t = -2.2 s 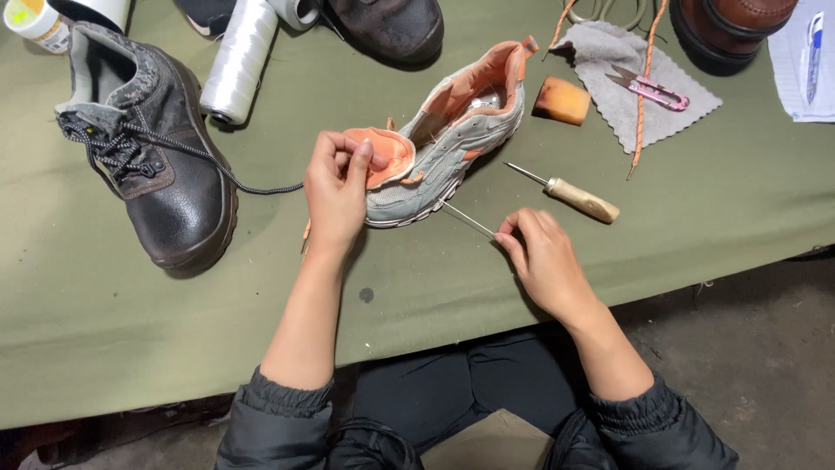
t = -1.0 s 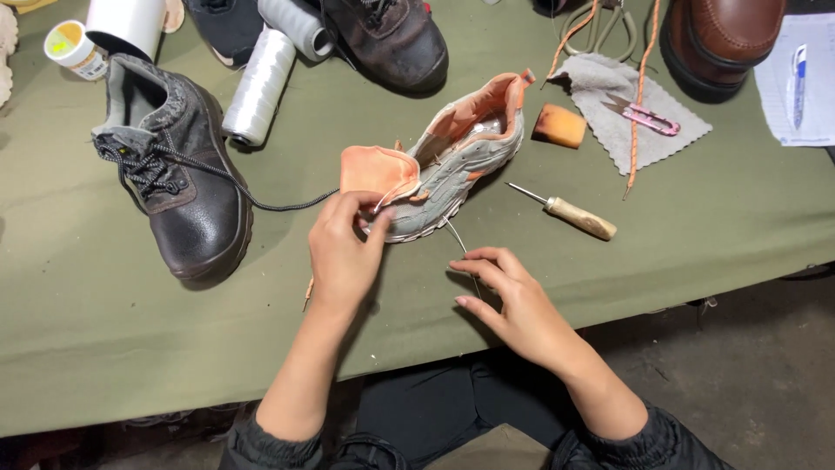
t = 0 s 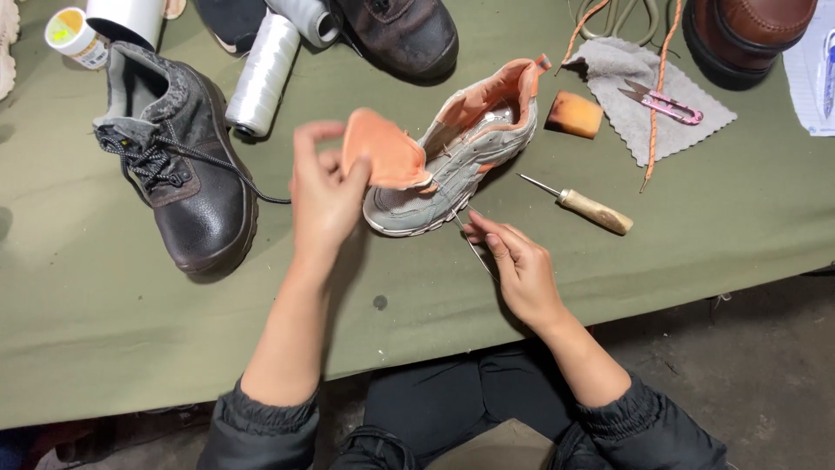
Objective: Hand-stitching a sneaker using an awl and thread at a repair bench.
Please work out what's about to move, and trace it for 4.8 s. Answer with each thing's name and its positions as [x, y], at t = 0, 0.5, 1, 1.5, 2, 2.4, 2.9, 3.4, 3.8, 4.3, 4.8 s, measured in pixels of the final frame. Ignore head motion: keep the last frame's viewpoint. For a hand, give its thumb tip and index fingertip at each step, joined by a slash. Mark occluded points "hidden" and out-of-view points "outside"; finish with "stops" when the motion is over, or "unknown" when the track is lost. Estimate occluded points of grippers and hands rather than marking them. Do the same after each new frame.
grey and orange sneaker: [458, 153] [466, 153] [463, 154] [463, 154] [462, 152] [462, 152] [462, 153] [462, 154] [463, 154] [473, 143] [473, 143]
white stitching thread: [471, 244] [474, 241] [466, 227] [466, 231] [465, 231] [464, 231] [465, 232] [464, 232] [467, 235] [470, 243] [494, 274]
left hand: [364, 164]/[339, 134] [375, 146]/[351, 118] [409, 228]/[361, 170] [424, 240]/[386, 188] [425, 234]/[380, 180] [425, 229]/[384, 185] [420, 223]/[387, 190] [406, 212]/[383, 197] [407, 210]/[366, 183] [378, 190]/[356, 174] [450, 211]/[462, 214]
right hand: [492, 234]/[469, 215] [483, 240]/[468, 218] [475, 242]/[463, 217] [470, 243]/[463, 217] [470, 245]/[462, 219] [469, 246]/[462, 221] [469, 246]/[461, 222] [470, 247]/[461, 223] [474, 248]/[463, 228] [484, 258]/[473, 243] [501, 257]/[497, 236]

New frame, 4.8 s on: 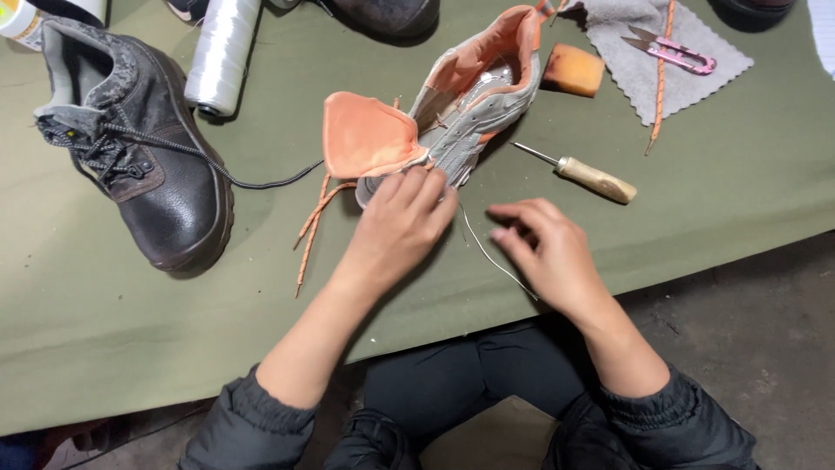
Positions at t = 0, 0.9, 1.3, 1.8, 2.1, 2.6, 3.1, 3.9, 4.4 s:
white stitching thread: [489, 256] [505, 208] [484, 151] [463, 115] [458, 118] [467, 126] [465, 185] [473, 136] [465, 129]
left hand: [438, 189]/[451, 191] [405, 88]/[402, 85] [450, 89]/[447, 85] [447, 111]/[449, 123] [448, 114]/[450, 124] [454, 116]/[456, 127] [425, 79]/[426, 92] [444, 127]/[444, 138] [443, 126]/[445, 141]
right hand: [497, 234]/[491, 212] [522, 248]/[513, 236] [499, 169]/[494, 158] [475, 122]/[473, 131] [468, 125]/[468, 135] [477, 138]/[474, 148] [493, 195]/[487, 207] [481, 149]/[475, 161] [474, 137]/[469, 152]

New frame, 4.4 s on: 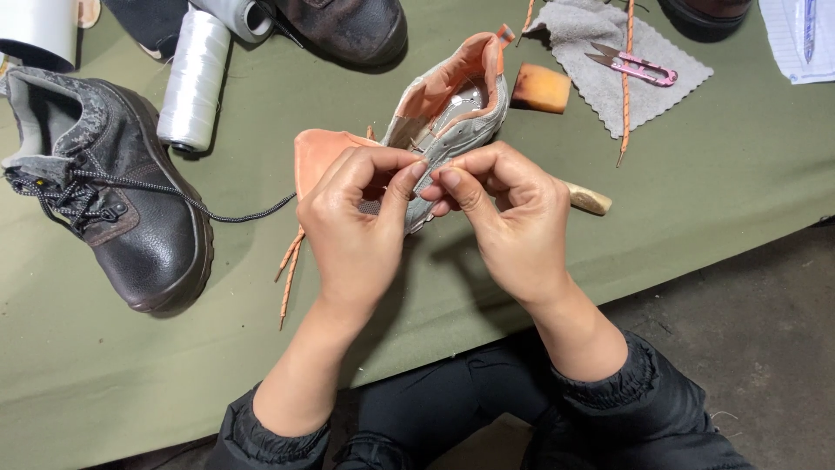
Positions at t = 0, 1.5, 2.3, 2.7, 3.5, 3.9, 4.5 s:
grey and orange sneaker: [434, 136] [441, 138] [446, 158] [478, 161] [490, 179] [475, 186] [410, 233]
white stitching thread: [429, 170] [554, 255] stops
left hand: [414, 159]/[417, 174] [443, 195]/[428, 164] [434, 228]/[387, 187] [502, 276]/[498, 271] [431, 261]/[429, 269] [418, 276]/[395, 235] [384, 254]/[359, 211]
right hand: [445, 169]/[442, 182] [571, 201]/[582, 162] [465, 182]/[501, 117] [501, 194]/[539, 135] [505, 197]/[523, 167] [497, 221]/[523, 186] [467, 258]/[447, 236]

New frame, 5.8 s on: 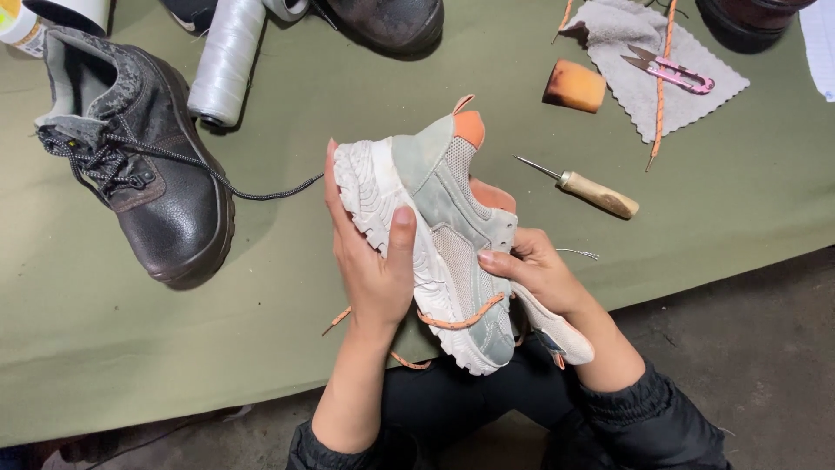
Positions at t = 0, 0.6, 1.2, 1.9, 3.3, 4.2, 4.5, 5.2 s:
grey and orange sneaker: [437, 239] [450, 232] [454, 232] [458, 230] [425, 240] [413, 261] [423, 283] [449, 313]
left hand: [408, 207]/[330, 147] [425, 236]/[353, 179] [445, 248]/[373, 189] [459, 285]/[388, 212] [482, 381]/[445, 295] [377, 306]/[305, 234] [413, 359]/[322, 260] [455, 404]/[355, 325]
right hand: [485, 259]/[477, 256] [484, 236]/[473, 236] [482, 233]/[476, 236] [483, 227]/[477, 234] [457, 231]/[450, 243] [461, 265]/[468, 270] [498, 269]/[501, 267] [534, 271]/[544, 277]

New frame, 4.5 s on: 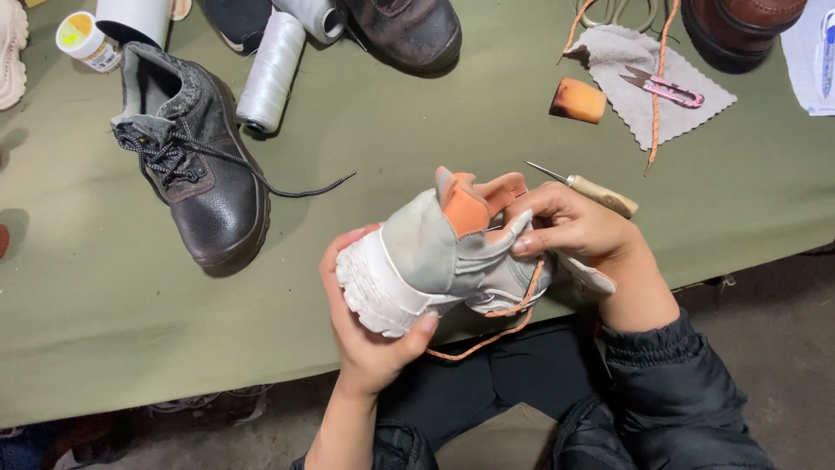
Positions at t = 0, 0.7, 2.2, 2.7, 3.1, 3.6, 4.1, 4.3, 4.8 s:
grey and orange sneaker: [444, 258] [467, 282] [515, 105] outside [813, 139] [586, 140] [461, 177] [428, 179] [426, 170]
left hand: [435, 318]/[358, 233] [474, 349]/[393, 272] [394, 271]/[352, 228] [388, 271]/[351, 231] [399, 271]/[374, 231] [508, 311]/[463, 238] [368, 315]/[381, 316] [355, 281]/[357, 253] [468, 253]/[440, 205]
right hand: [509, 251]/[512, 251] [541, 253]/[550, 261] [544, 103]/[543, 101] outside outside [641, 145]/[635, 151] [484, 180]/[483, 198] [446, 194]/[455, 209] [475, 237]/[470, 215]

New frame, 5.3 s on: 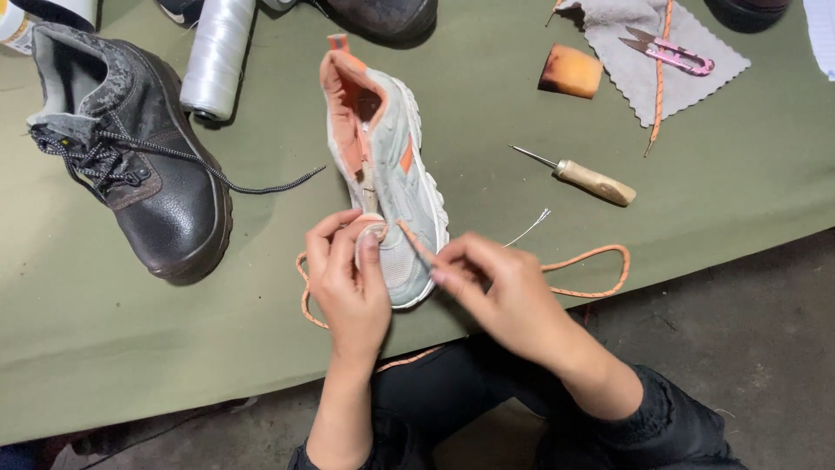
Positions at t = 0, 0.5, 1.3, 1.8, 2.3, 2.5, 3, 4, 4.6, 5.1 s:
grey and orange sneaker: [389, 183] [369, 191] [371, 200] [352, 199] [427, 227] [438, 240] [431, 238] [427, 233] [430, 224] [432, 231]
white stitching thread: [528, 230] [528, 230] [528, 230] [528, 230] [470, 283] [499, 283] stops
left hand: [369, 233]/[379, 228] [328, 246]/[347, 238] [326, 246]/[350, 248] [389, 244]/[340, 251] [413, 276]/[417, 292] [417, 285]/[424, 302] [397, 303]/[415, 319] [431, 283]/[433, 316] [405, 277]/[420, 302] [421, 277]/[428, 304]
right hand: [436, 282]/[435, 273] [448, 246]/[449, 221] [427, 258]/[433, 251] [403, 272]/[417, 257] [501, 272]/[489, 274] [536, 269]/[522, 267] [613, 239]/[599, 234] [527, 222]/[494, 233] [528, 204]/[516, 199] [470, 245]/[487, 249]

